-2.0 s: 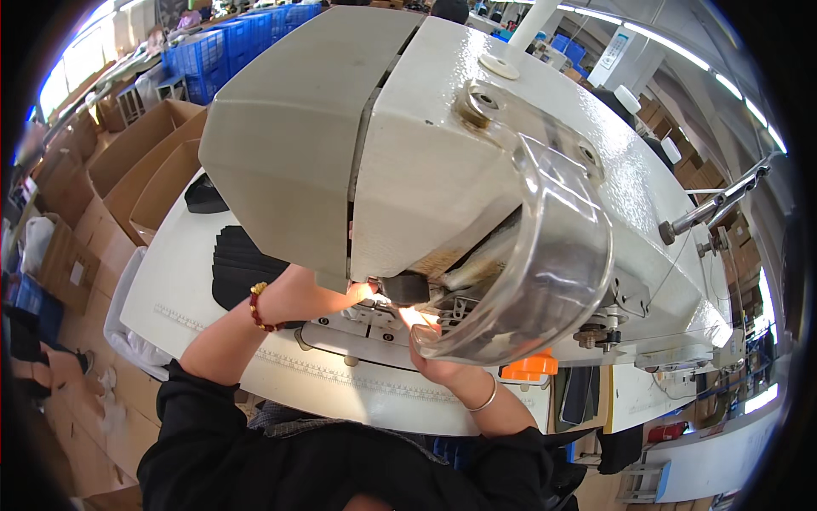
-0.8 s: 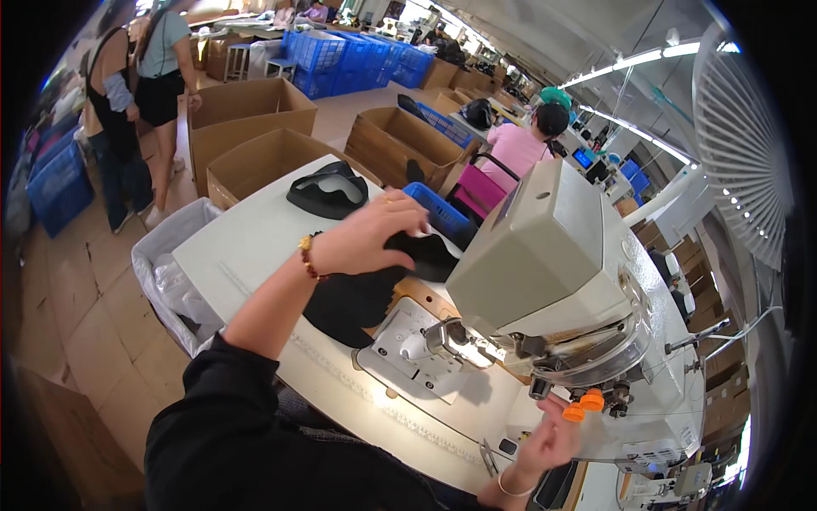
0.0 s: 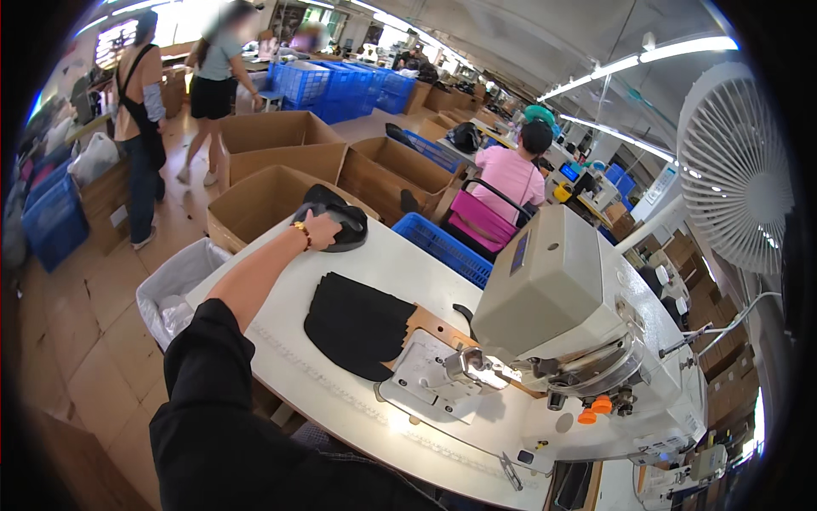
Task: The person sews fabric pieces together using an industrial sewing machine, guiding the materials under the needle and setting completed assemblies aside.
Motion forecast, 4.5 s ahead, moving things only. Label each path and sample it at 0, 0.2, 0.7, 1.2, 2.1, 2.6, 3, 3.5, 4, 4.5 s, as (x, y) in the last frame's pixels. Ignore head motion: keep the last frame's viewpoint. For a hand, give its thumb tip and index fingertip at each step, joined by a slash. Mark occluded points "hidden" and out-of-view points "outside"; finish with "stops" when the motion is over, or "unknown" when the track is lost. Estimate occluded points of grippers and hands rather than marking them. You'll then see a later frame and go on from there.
black looped shoe upper: (340, 220) (340, 219) (331, 243) stops
black looped shoe upper: hidden hidden hidden (467, 449) (463, 392) (456, 396) (469, 405) (468, 403) (456, 396) (444, 398)
left hand: (330, 245)/(332, 236) (327, 243)/(341, 232) (358, 274)/(385, 244) (375, 396)/(391, 373) (450, 395)/(465, 378) (443, 395)/(459, 381) (443, 398)/(462, 380) (451, 396)/(465, 378) (447, 392)/(463, 382) (420, 392)/(450, 385)
right hand: outside outside outside (506, 447)/(512, 419) (455, 415)/(457, 399) (447, 417)/(452, 400) (491, 421)/(501, 394) (488, 418)/(497, 393) (466, 412)/(463, 399) (469, 412)/(463, 398)

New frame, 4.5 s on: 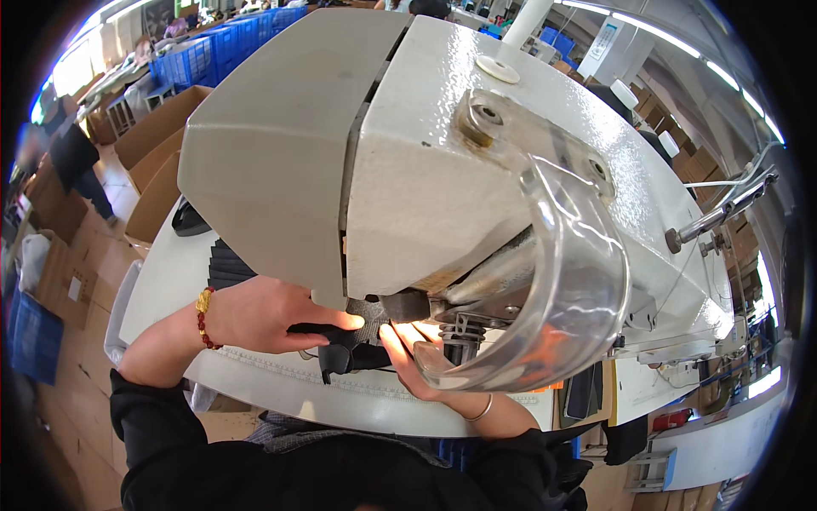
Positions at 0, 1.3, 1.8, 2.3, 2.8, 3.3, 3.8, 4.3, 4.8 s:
black looped shoe upper: (359, 342) (388, 351) (380, 361) (383, 360) (383, 358) (391, 353) (387, 349) (385, 336) (385, 337)
black fabric lining piece: hidden (336, 362) (329, 374) (331, 371) (334, 367) (341, 374) (343, 366) (351, 352) (357, 342)
left hand: (315, 349)/(347, 330) (321, 338)/(368, 314) (336, 362)/(359, 351) (342, 366)/(363, 347) (339, 361)/(355, 353) (347, 367)/(356, 360) (343, 343)/(353, 338) (363, 331)/(378, 309) (336, 324)/(351, 321)
right hand: (409, 343)/(391, 331) (379, 343)/(390, 355) (379, 357)/(374, 367) (380, 355)/(376, 345) (379, 357)/(376, 343) (377, 368)/(394, 370) (385, 349)/(397, 367) (406, 350)/(401, 339) (391, 337)/(393, 325)

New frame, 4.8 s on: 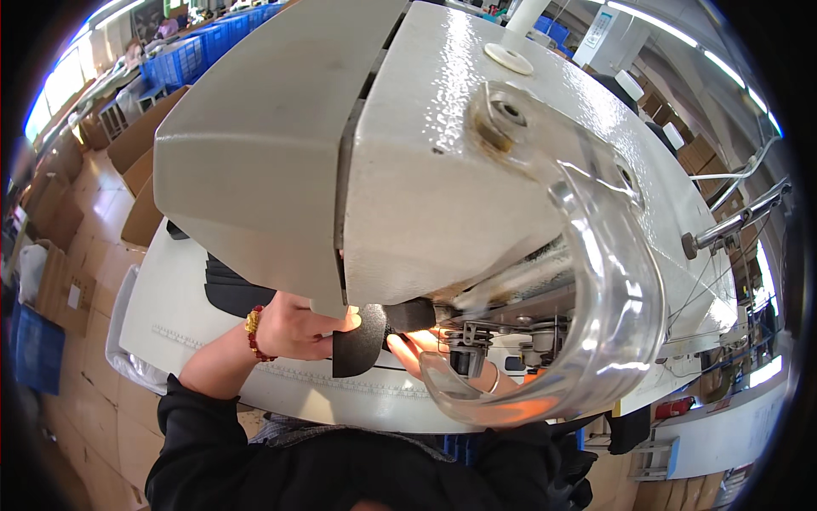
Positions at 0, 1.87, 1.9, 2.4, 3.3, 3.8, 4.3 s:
black looped shoe upper: (387, 336) (387, 343) (387, 343) (402, 334) (382, 305) (353, 282) (323, 257)
left hand: (337, 324)/(352, 321) (353, 324)/(354, 318) (353, 323)/(355, 316) (367, 319)/(366, 311) (368, 306)/(374, 257) (368, 301)/(366, 274) (385, 290)/(396, 250)
right hand: (394, 336)/(395, 324) (407, 369)/(422, 344) (409, 368)/(424, 343) (419, 337)/(425, 312) (417, 331)/(401, 320) (422, 332)/(412, 317) (441, 316)/(420, 295)

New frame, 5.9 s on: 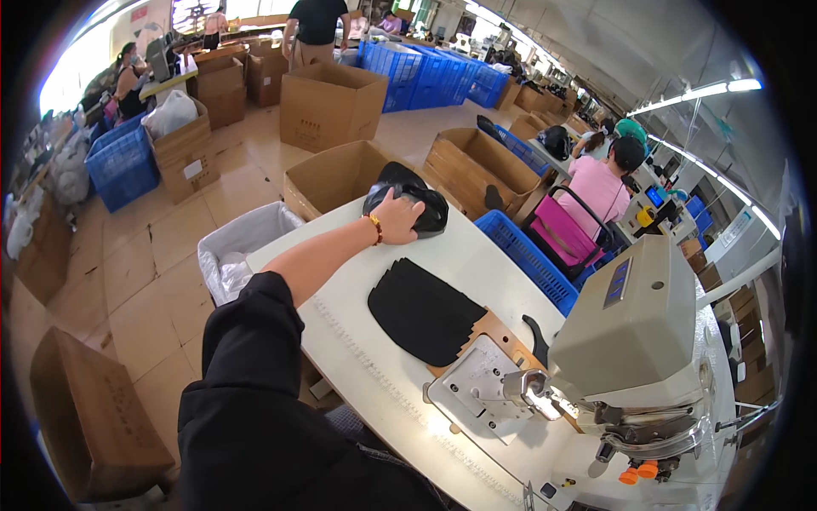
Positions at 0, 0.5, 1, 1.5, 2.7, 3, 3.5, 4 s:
black looped shoe upper: (411, 201) (416, 203) hidden hidden (420, 218) stops
black looped shoe upper: hidden hidden hidden hidden (484, 473) (510, 417) (496, 407) (510, 416)
black fabric lining piece: hidden hidden hidden hidden hidden (431, 339) (452, 349) hidden
left hand: (410, 236)/(415, 212) (415, 242)/(436, 218) (361, 277)/(373, 258) (220, 294)/(225, 278) (424, 368)/(447, 346) (428, 363)/(449, 346) (447, 357)/(465, 340) (496, 419)/(520, 406)
right hand: outside outside outside (648, 499)/(653, 491) (530, 471)/(538, 447) (508, 421)/(512, 403) (506, 431)/(511, 418) (494, 436)/(500, 421)

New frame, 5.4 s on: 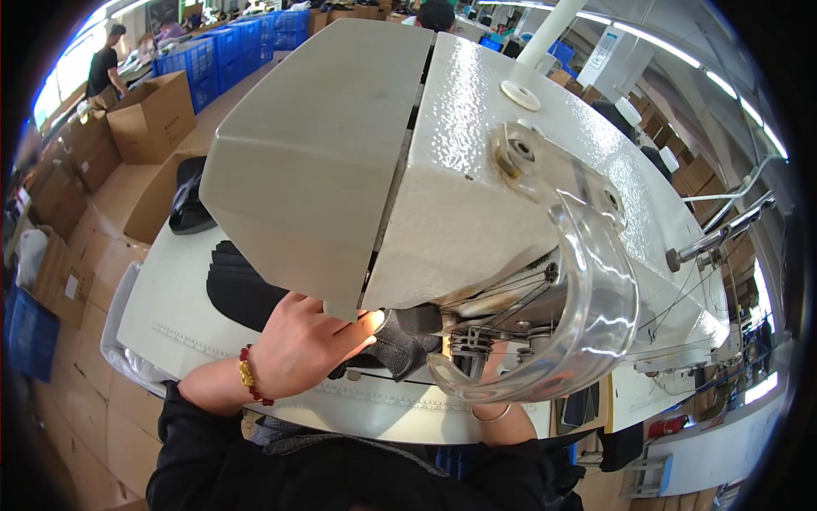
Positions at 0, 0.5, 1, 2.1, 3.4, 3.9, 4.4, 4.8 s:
black looped shoe upper: (396, 347) (374, 346) (364, 345) (391, 359) (388, 362) (392, 359) (394, 351) (394, 341)
black fabric lining piece: hidden hidden hidden (365, 329) (337, 378) (340, 383) (344, 370) (347, 357)
left hand: (364, 345)/(375, 322) (359, 341)/(371, 326) (335, 345)/(361, 335) (370, 361)/(381, 329) (342, 364)/(366, 358) (343, 371)/(363, 361) (347, 346)/(374, 329) (347, 333)/(371, 319)
right hand: (444, 353)/(451, 319) (398, 355)/(389, 340) (399, 359)/(388, 345) (383, 361)/(390, 371) (380, 362)/(387, 377) (378, 381)/(372, 393) (385, 366)/(377, 364) (399, 358)/(398, 379)

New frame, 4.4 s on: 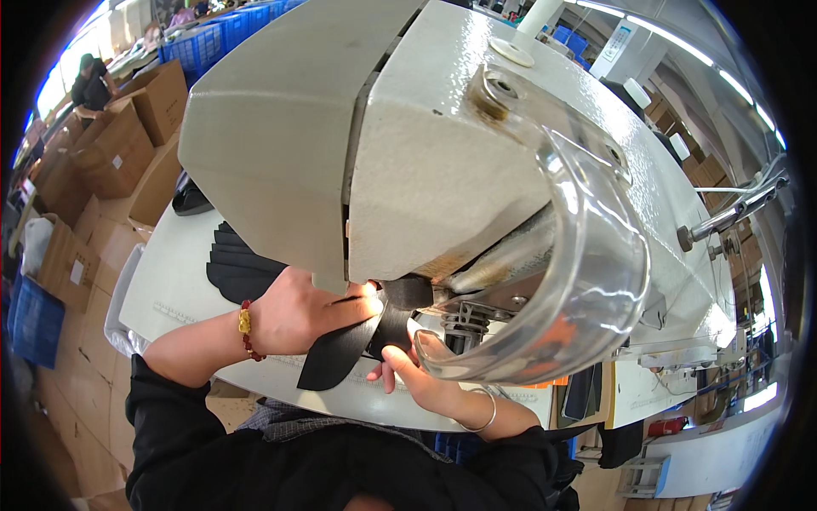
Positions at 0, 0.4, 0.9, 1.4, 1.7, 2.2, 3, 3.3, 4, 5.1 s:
black looped shoe upper: (392, 332) (394, 322) (387, 324) (392, 318) (388, 335) (381, 345) (384, 333) (395, 324) (385, 299) (325, 244)
black fabric lining piece: (340, 350) (344, 338) (353, 330) (356, 319) (364, 316) (366, 313) hidden hidden hidden hidden
left hand: (344, 325)/(371, 309) (345, 313)/(370, 299) (336, 315)/(353, 305) (349, 301)/(357, 285) (347, 347)/(344, 327) (349, 330)/(338, 325) (365, 310)/(360, 292) (360, 309)/(360, 286) (369, 289)/(372, 243) (392, 274)/(397, 244)
right hand: (383, 348)/(375, 346) (398, 341)/(397, 363) (388, 339)/(391, 324) (399, 334)/(403, 333) (381, 371)/(391, 346) (375, 369)/(394, 354) (418, 355)/(425, 325) (431, 344)/(442, 311) (412, 334)/(399, 319) (446, 307)/(431, 290)

